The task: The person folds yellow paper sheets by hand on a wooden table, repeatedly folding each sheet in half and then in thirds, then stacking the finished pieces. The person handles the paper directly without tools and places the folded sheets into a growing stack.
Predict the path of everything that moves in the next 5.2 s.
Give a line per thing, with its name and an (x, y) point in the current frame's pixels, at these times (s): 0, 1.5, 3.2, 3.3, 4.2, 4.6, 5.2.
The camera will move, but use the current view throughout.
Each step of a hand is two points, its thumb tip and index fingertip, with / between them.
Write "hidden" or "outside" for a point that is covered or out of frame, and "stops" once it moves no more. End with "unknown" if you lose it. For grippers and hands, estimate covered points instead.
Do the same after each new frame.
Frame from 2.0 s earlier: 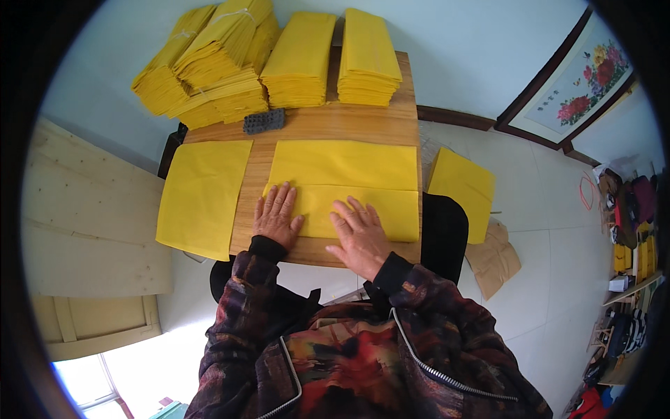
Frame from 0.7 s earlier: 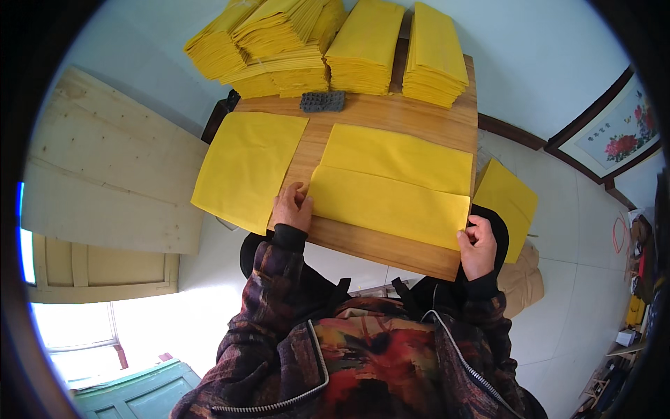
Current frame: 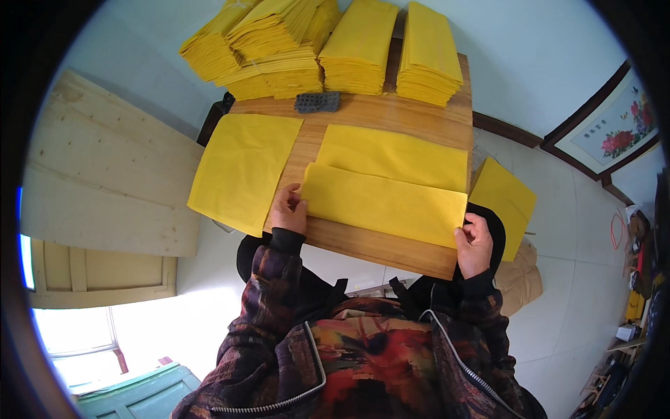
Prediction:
left hand: (304, 202)/(299, 187) (305, 196)/(303, 176) (343, 201)/(344, 170) (340, 202)/(341, 170) (312, 204)/(312, 190) (312, 204)/(312, 194) (309, 211)/(308, 193)

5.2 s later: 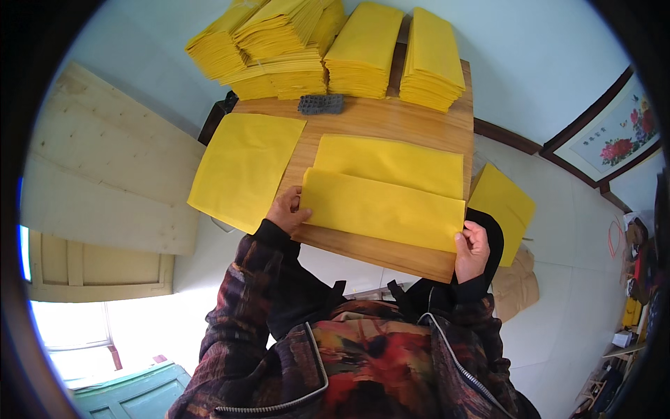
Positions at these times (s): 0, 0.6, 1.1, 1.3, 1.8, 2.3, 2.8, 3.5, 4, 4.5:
right hand: (458, 236)/(464, 224) (455, 234)/(462, 223) (457, 232)/(464, 221) (458, 232)/(463, 222) (456, 231)/(466, 217) (459, 227)/(463, 218) (379, 243)/(390, 207) (408, 249)/(419, 211) (353, 233)/(358, 199) (435, 222)/(456, 193)

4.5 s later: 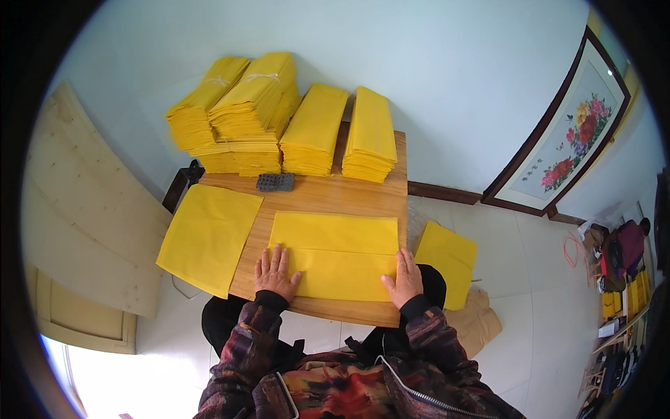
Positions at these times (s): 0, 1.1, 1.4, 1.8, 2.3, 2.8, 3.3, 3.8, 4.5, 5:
folded yellow paper sheet: (335, 255) (345, 266) (340, 251) (336, 250) (321, 266) (321, 267) (319, 260) (325, 258) (326, 258) (308, 259)
left hand: (297, 274)/(283, 250) (300, 266)/(300, 238) (302, 232)/(304, 202) (335, 293)/(333, 265) (302, 301)/(302, 275) (312, 297)/(302, 265) (316, 293)/(298, 259) (321, 289)/(306, 257) (310, 276)/(303, 254) (261, 257)/(258, 245)
right hand: (380, 279)/(396, 252) (394, 253)/(400, 232) (392, 272)/(401, 256) (390, 269)/(397, 253) (378, 297)/(382, 282) (370, 267)/(369, 256) (341, 286)/(336, 276) (346, 287)/(339, 276) stops

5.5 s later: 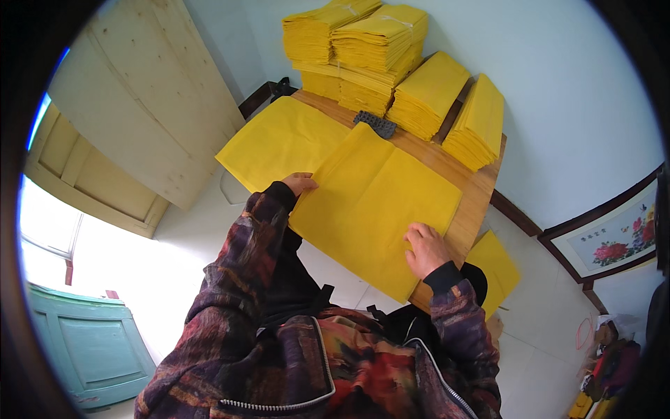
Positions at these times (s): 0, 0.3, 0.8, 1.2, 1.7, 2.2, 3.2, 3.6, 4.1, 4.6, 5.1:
folded yellow paper sheet: (373, 212) (374, 208) (372, 207) (375, 209) (375, 208) (376, 208) (382, 213) (392, 218) (395, 219) stops
left hand: (316, 184)/(320, 183) (319, 189)/(323, 189) (321, 188)/(324, 188) (314, 187)/(318, 186) (314, 186)/(316, 185) (313, 186)/(316, 184) (332, 193)/(335, 183) (357, 211)/(360, 194) (373, 223)/(374, 199) (320, 265)/(334, 229) (334, 250)/(349, 226)
right hand: (410, 249)/(409, 238) (415, 225)/(415, 215) (412, 218)/(413, 207) (408, 227)/(408, 217) (408, 225)/(408, 216) (412, 225)/(420, 214) (400, 243)/(405, 223) stops

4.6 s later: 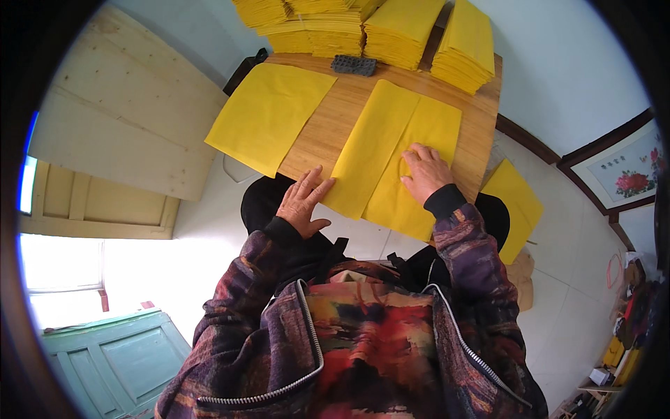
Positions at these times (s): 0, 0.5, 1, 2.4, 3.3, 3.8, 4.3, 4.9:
left hand: (326, 219)/(332, 178) (337, 201)/(346, 172) (341, 202)/(357, 177) (345, 182)/(347, 155) (364, 192)/(362, 159) (378, 201)/(376, 167) (378, 210)/(379, 173) (343, 241)/(347, 205)
right hand: (404, 177)/(406, 157) (405, 180)/(406, 155) (403, 180)/(405, 157) (408, 179)/(408, 155) (406, 182)/(407, 158) (379, 145)/(383, 121) (361, 130)/(372, 102) (384, 104)/(398, 79)

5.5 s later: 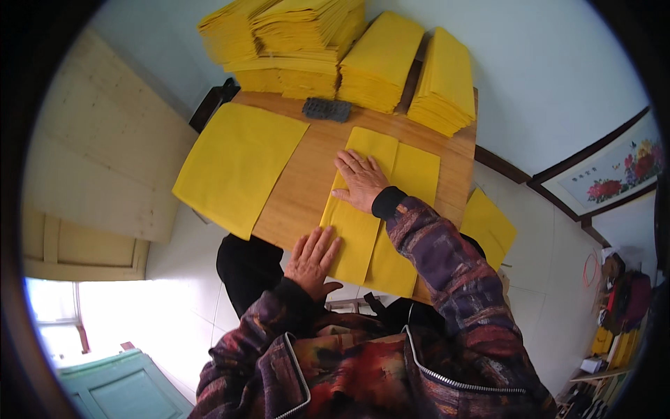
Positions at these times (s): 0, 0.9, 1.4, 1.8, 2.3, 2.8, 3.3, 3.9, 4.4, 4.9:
folded yellow paper sheet: (382, 208) (373, 219) (369, 219) (371, 219) (370, 220) (372, 219) (369, 225) (369, 237) (365, 233) (363, 233)
left hand: (338, 286)/(339, 238) (310, 207)/(327, 191) (335, 236)/(340, 201) (312, 211)/(300, 185) (331, 207)/(323, 178) (344, 210)/(332, 179) (318, 270)/(330, 249) (284, 254)/(291, 226) (294, 201)/(286, 190) (292, 196)/(286, 186)
right hand: (335, 191)/(339, 158) (433, 229)/(450, 205) (427, 206)/(433, 190) (433, 193)/(441, 184) (415, 194)/(425, 174) (422, 204)/(436, 178) (421, 283)/(434, 243) (451, 243)/(459, 225) (443, 218)/(447, 221) (444, 221)/(447, 224)

